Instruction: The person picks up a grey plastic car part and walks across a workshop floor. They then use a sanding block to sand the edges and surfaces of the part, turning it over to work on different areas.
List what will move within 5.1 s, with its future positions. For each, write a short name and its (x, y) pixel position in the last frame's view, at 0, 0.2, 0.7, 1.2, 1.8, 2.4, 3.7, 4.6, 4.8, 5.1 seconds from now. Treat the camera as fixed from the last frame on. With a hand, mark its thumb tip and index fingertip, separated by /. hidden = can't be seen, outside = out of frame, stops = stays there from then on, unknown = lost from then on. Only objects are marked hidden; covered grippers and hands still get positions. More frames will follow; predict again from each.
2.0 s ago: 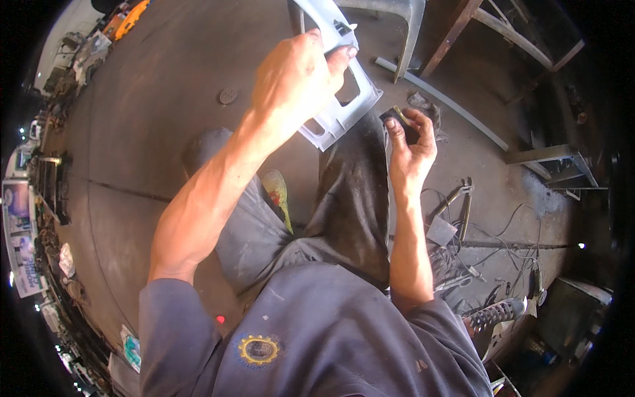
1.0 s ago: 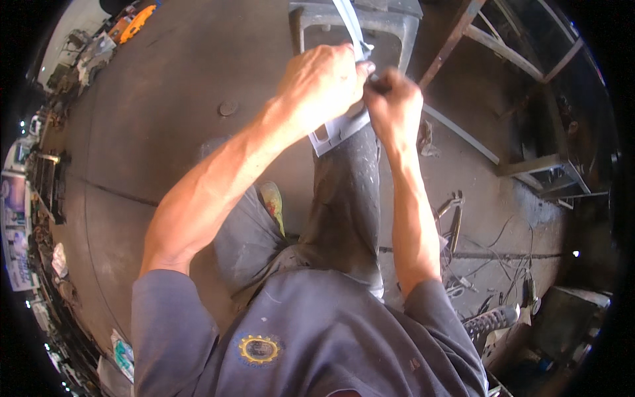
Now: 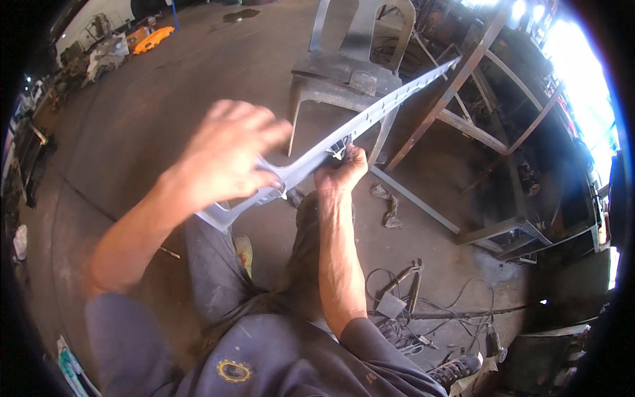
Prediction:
grey plastic car trim panel: (303, 167) (257, 139) (278, 125) (269, 161) (298, 163) (288, 171) (302, 185) (301, 190) (303, 188) (302, 182)
small dark folded sandpaper: (337, 159) (324, 147) (335, 154) (295, 235) (311, 228) (298, 228) (267, 206) (267, 210) (266, 211) (280, 230)
left hand: (269, 172)/(281, 127) (182, 171)/(172, 127) (181, 112)/(208, 115) (199, 139)/(220, 156) (240, 137)/(256, 152) (219, 150)/(242, 160) (260, 207)/(262, 195) (261, 211)/(264, 197) (262, 210)/(265, 197) (259, 204)/(261, 196)
right hand: (350, 148)/(349, 140) (334, 134)/(328, 124) (338, 144)/(332, 142) (298, 248)/(300, 243) (304, 233)/(311, 225) (298, 237)/(301, 225) (272, 209)/(271, 200) (272, 207)/(271, 204) (270, 215)/(271, 206) (285, 241)/(283, 230)

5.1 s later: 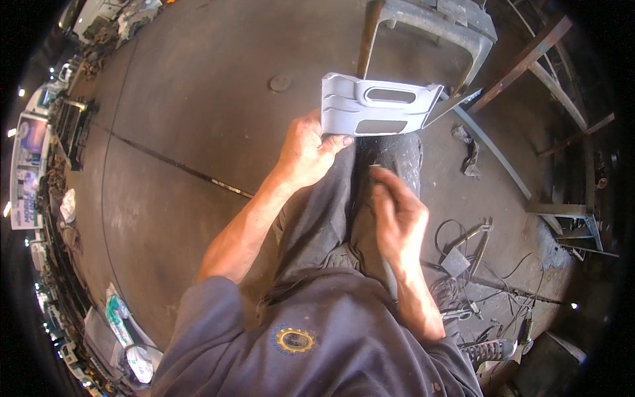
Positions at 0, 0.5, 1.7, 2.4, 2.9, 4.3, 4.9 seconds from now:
grey plastic car trim panel: (405, 113) (407, 112) (404, 92) (411, 115) (408, 111) (391, 75) (393, 75)
small dark folded sandpaper: (375, 170) (359, 127) (399, 174) (366, 126) (363, 125) (343, 97) (359, 140)
left hand: (348, 135)/(351, 126) (343, 136)/(352, 117) (347, 117)/(348, 99) (352, 110)/(347, 107) (350, 106)/(344, 105) (319, 75)/(336, 87) (325, 74)/(333, 80)
right hand: (380, 185)/(378, 170) (364, 136)/(361, 130) (393, 189)/(401, 166) (371, 143)/(377, 126) (364, 147)/(366, 133) (332, 120)/(344, 96) (352, 168)/(367, 139)

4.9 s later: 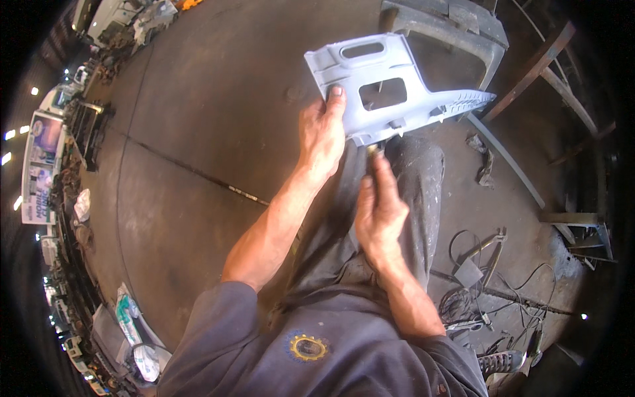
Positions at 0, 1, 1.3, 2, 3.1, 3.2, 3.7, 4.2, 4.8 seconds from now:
grey plastic car trim panel: (407, 87) (418, 101) (413, 100) (420, 99) (420, 99) (420, 99) (420, 99) (420, 99) (427, 116)
small dark folded sandpaper: (374, 152) (435, 201) (440, 192) (484, 181) (416, 180) (424, 173) (427, 174) (402, 181) (389, 136)
left hand: (341, 87)/(348, 92) (346, 101)/(348, 99) (340, 99)/(347, 100) (325, 90)/(286, 58) (403, 177)/(412, 167) (406, 177)/(420, 163) (418, 189)/(416, 155) (388, 181)/(375, 150) (371, 144)/(371, 130)
right hand: (368, 179)/(382, 151) (430, 209)/(438, 201) (443, 197)/(453, 187) (492, 183)/(496, 186) (410, 211)/(437, 159) (415, 202)/(444, 163) (420, 194)/(435, 172) (411, 191)/(414, 178) (394, 145)/(392, 131)

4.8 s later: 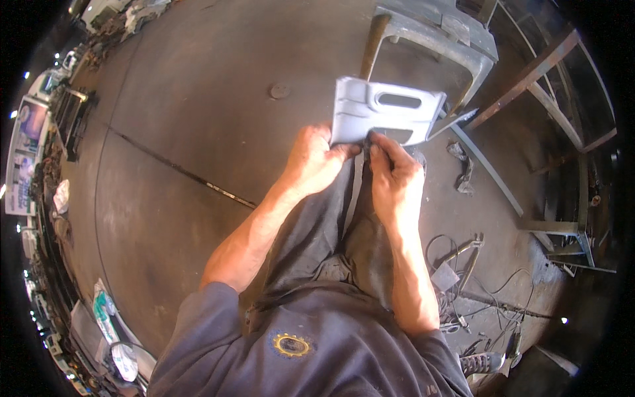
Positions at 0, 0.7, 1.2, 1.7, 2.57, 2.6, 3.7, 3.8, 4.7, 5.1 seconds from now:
small dark folded sandpaper: (372, 139) (373, 144) (377, 136) (391, 158) (366, 140) (373, 131) (383, 145) (359, 132) (411, 178) (375, 136)
left hand: (353, 145)/(354, 132) (357, 150)/(363, 131) (357, 146)/(365, 130) (348, 147)/(354, 128) (351, 123)/(353, 116) (351, 125)/(352, 118) (347, 118)/(354, 111) (341, 109)/(353, 109) (354, 118)/(353, 113) (362, 116)/(351, 114)
right hand: (377, 148)/(376, 134) (378, 155)/(374, 146) (378, 143)/(375, 134) (394, 173)/(395, 153) (370, 146)/(375, 132) (371, 148)/(376, 134) (387, 150)/(397, 134) (361, 144)/(367, 130) (405, 185)/(420, 166) (380, 161)/(387, 130)

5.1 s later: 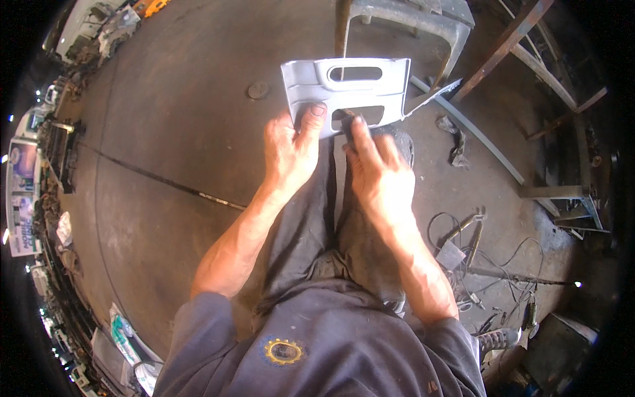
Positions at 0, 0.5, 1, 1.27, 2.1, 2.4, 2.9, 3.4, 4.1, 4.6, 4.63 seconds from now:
grey plastic car trim panel: (381, 98) (387, 126) (394, 133) (401, 136) (302, 52) (360, 100) (369, 152) (377, 122) (397, 119) (398, 116) (399, 121)
small dark folded sandpaper: (348, 125) (360, 140) (351, 148) (360, 152) (288, 100) (331, 128) (360, 182) (353, 186) (391, 131) (400, 148) (401, 152)
left hand: (327, 107)/(319, 106) (334, 133)/(331, 126) (343, 139)/(339, 127) (357, 144)/(352, 130) (191, 151)/(208, 113) (286, 171)/(285, 153) (328, 202)/(324, 192) (340, 170)/(335, 155) (368, 164)/(359, 161) (360, 159)/(351, 158) (360, 160)/(351, 158)
right hand: (358, 150)/(359, 117) (358, 151)/(363, 129) (355, 163)/(359, 143) (366, 164)/(367, 154) (290, 144)/(295, 79) (331, 157)/(340, 118) (355, 216)/(347, 186) (352, 205)/(348, 173) (385, 164)/(391, 136) (388, 161)/(390, 143) (388, 159)/(389, 143)

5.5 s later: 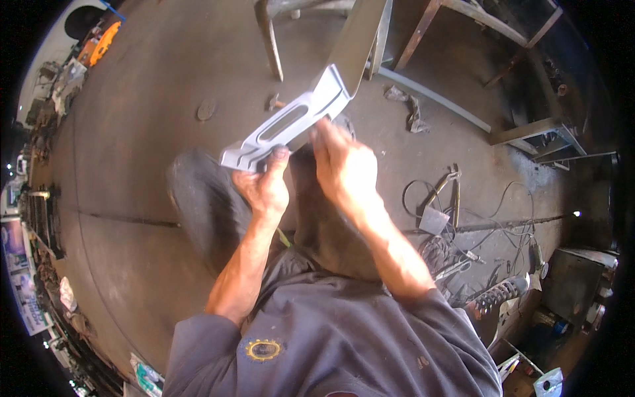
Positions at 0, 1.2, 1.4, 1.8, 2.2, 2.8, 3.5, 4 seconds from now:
grey plastic car trim panel: (319, 104) (279, 70) (290, 71) (301, 64) (293, 74) (297, 59) (293, 46) (291, 47)
small dark folded sandpaper: (319, 123) (283, 100) (301, 86) (309, 80) (287, 118) (307, 72) (308, 60) (308, 58)
left hand: (281, 145)/(271, 139) (248, 121)/(242, 111) (257, 126)/(253, 118) (265, 123)/(263, 116) (263, 120)/(258, 113) (265, 111)/(263, 103) (268, 101)/(266, 98) (272, 98)/(267, 91)
right hand: (319, 144)/(316, 118) (292, 125)/(284, 98) (303, 118)/(301, 94) (306, 112)/(306, 91) (296, 136)/(292, 111) (306, 95)/(305, 72) (301, 94)/(302, 72) (305, 78)/(310, 61)

